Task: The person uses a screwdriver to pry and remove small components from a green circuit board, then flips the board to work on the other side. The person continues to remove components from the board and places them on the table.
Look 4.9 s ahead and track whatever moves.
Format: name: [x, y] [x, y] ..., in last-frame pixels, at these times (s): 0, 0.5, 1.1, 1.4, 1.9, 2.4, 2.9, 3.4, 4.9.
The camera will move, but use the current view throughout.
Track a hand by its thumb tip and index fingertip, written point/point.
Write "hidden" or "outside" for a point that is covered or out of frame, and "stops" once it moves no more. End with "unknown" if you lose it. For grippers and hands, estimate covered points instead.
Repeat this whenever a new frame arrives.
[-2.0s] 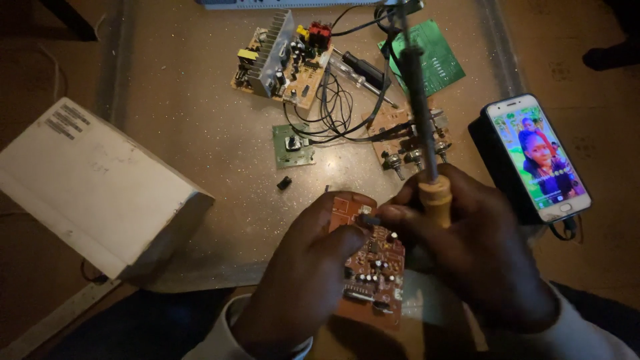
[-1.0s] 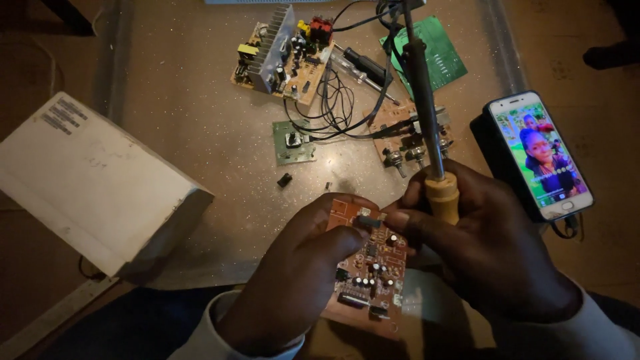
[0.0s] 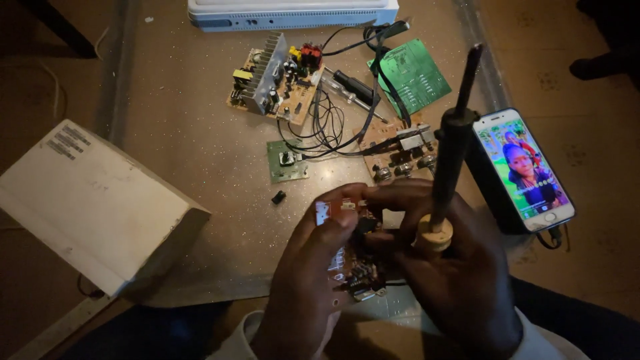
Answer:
circuit board with brown top and green underside: [355, 250] [352, 259] [365, 254] [367, 263] [361, 260] [358, 261] [350, 261] stops
soldering iron with wooden handle: [443, 190] [440, 210] [503, 176] [491, 187] [464, 178] [461, 180] [427, 192] [438, 172] [471, 160]
left hand: [348, 212]/[376, 191] [323, 200]/[373, 198] [356, 221]/[366, 190] [353, 218]/[357, 172] [348, 212]/[369, 188] [352, 212]/[375, 196] [346, 211]/[368, 204] [345, 211]/[380, 217] [341, 208]/[373, 217]
right hand: [366, 240]/[405, 247] [360, 241]/[379, 233] [391, 223]/[435, 226] [394, 227]/[434, 236] [390, 219]/[397, 224] [383, 228]/[397, 226] [370, 238]/[397, 229] [374, 231]/[394, 223] [389, 223]/[420, 230]

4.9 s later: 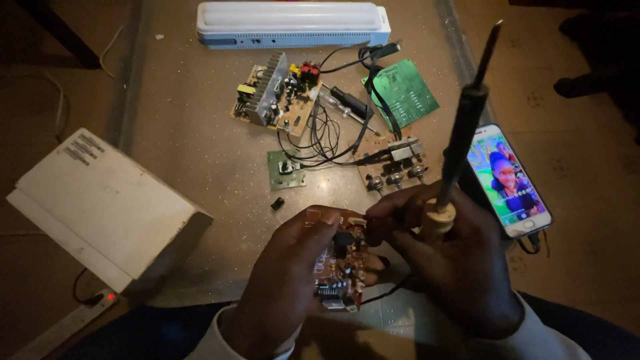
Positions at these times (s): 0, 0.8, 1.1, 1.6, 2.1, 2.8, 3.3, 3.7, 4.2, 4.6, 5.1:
circuit board with brown top and green underside: [339, 259] [345, 263] [346, 264] [346, 261] [354, 249] [367, 259] [365, 249] [288, 226] [247, 214] [250, 217] [255, 214]
soldering iron with wooden handle: [451, 170] [440, 171] [438, 172] [447, 162] [466, 160] [471, 167] [468, 166] [384, 220] [325, 260] [325, 270] [323, 271]
left hand: [335, 213]/[365, 221] [343, 221]/[368, 227] [345, 221]/[370, 229] [347, 223]/[373, 223] [333, 213]/[336, 187] [361, 228]/[367, 218] [364, 227]/[364, 223] [254, 182]/[257, 173] [198, 184]/[210, 173] [212, 190]/[219, 169] [213, 187]/[231, 168]
right hand: [379, 227]/[406, 233] [374, 228]/[390, 220] [373, 229]/[389, 222] [381, 223]/[409, 222] [388, 225]/[428, 212] [383, 225]/[424, 217] [381, 232]/[420, 223] [365, 267]/[387, 276] [342, 309]/[338, 316] [337, 313]/[335, 318] [333, 309]/[330, 318]

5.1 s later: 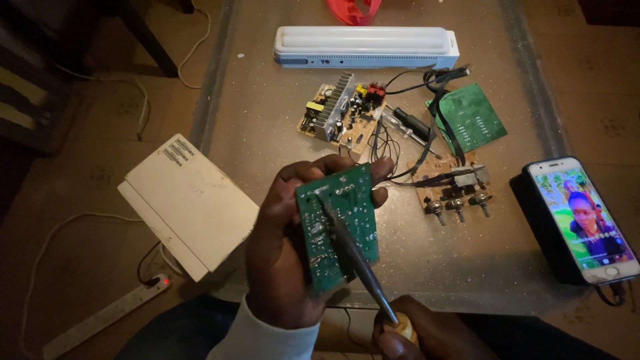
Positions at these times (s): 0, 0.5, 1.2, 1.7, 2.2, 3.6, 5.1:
circuit board with brown top and green underside: [338, 227] [341, 230] [350, 229] [347, 230] [350, 236] [345, 236] [343, 234]
soldering iron with wooden handle: [374, 288] [376, 288] [387, 290] [391, 285] [398, 283] [399, 286] [406, 278]
left hand: [303, 198]/[320, 182] [294, 183]/[363, 161] [312, 185]/[364, 159] [312, 188]/[363, 165] [316, 184]/[374, 172] [312, 184]/[367, 167] [314, 183]/[361, 170]
right hand: [383, 328]/[378, 336] [384, 328]/[378, 336] [392, 326]/[382, 330] [391, 323]/[393, 329] [399, 309]/[402, 315] [402, 313]/[402, 329] [413, 309]/[420, 318]

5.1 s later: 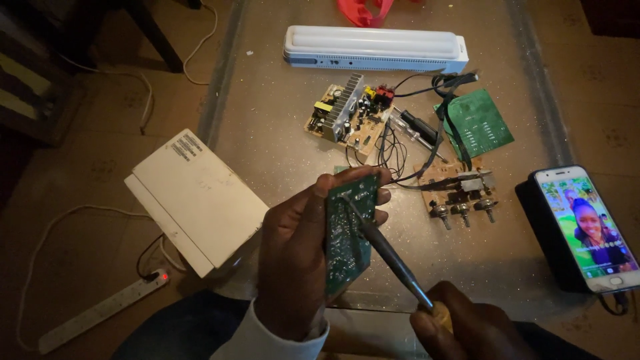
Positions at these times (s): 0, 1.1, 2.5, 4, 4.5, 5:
circuit board with brown top and green underside: [351, 233] [321, 219] [343, 230] [432, 281] [441, 279] [440, 284]
soldering iron with wooden handle: [408, 280] [608, 200] outside [505, 222] [515, 219] [515, 229]
left hand: [325, 181]/[371, 171] [288, 171]/[333, 160] [316, 175]/[364, 177] [432, 246]/[422, 214] [436, 252]/[442, 239] [440, 256]/[443, 250]
right hand: [414, 311]/[421, 320] [617, 230]/[551, 277] [618, 211]/[591, 231] [436, 285]/[462, 272] [440, 269]/[470, 269] [444, 277]/[467, 270]

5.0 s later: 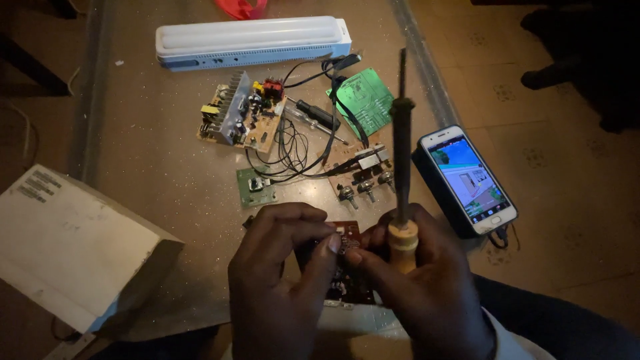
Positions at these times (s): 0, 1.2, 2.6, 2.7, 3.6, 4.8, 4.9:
circuit board with brown top and green underside: [342, 265] [336, 264] [338, 246] [339, 245] [336, 252] [346, 249] [349, 245]
soldering iron with wooden handle: [402, 195] [403, 187] [417, 179] [417, 179] [421, 183] [450, 171] [454, 170]
left hand: [332, 238]/[333, 232] [321, 232]/[315, 217] [340, 250]/[325, 242] [340, 252]/[327, 241] [338, 260]/[322, 247] [346, 263]/[352, 217] [352, 258]/[353, 210]
right hand: [351, 256]/[369, 244] [355, 253]/[380, 243] [368, 249]/[365, 241] [369, 251]/[365, 244] [365, 264]/[368, 254] [383, 244]/[383, 219] [381, 242]/[389, 216]

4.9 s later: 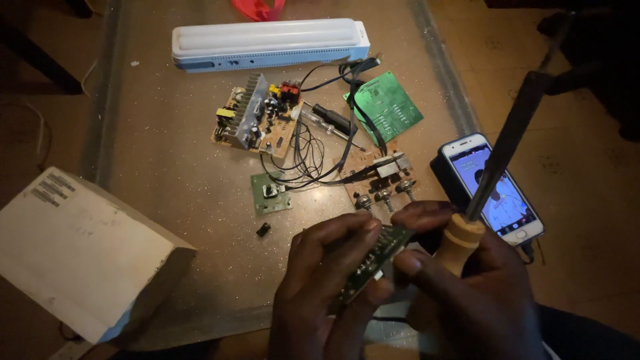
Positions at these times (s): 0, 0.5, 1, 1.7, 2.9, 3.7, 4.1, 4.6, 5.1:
circuit board with brown top and green underside: [372, 263] [382, 260] [392, 264] [400, 270] [404, 268] [376, 252] [371, 272] [383, 297] [387, 298]
soldering iron with wooden handle: [486, 186] [482, 195] [484, 207] [482, 206] [473, 207] [486, 181] [452, 184] [429, 194] [416, 200]
left hand: [382, 282]/[379, 228] [387, 276]/[394, 220] [394, 286]/[402, 223] [397, 296]/[411, 228] [402, 296]/[410, 228] [363, 264]/[361, 197] [352, 256]/[336, 197] [359, 261]/[366, 242] [352, 262]/[370, 250]
right hand: [405, 260]/[413, 232] [401, 254]/[410, 233] [402, 251]/[411, 239] [422, 257]/[421, 253] [418, 248]/[422, 245] [417, 242]/[421, 215] [398, 246]/[404, 247] [390, 248]/[395, 251] [383, 250]/[383, 252]

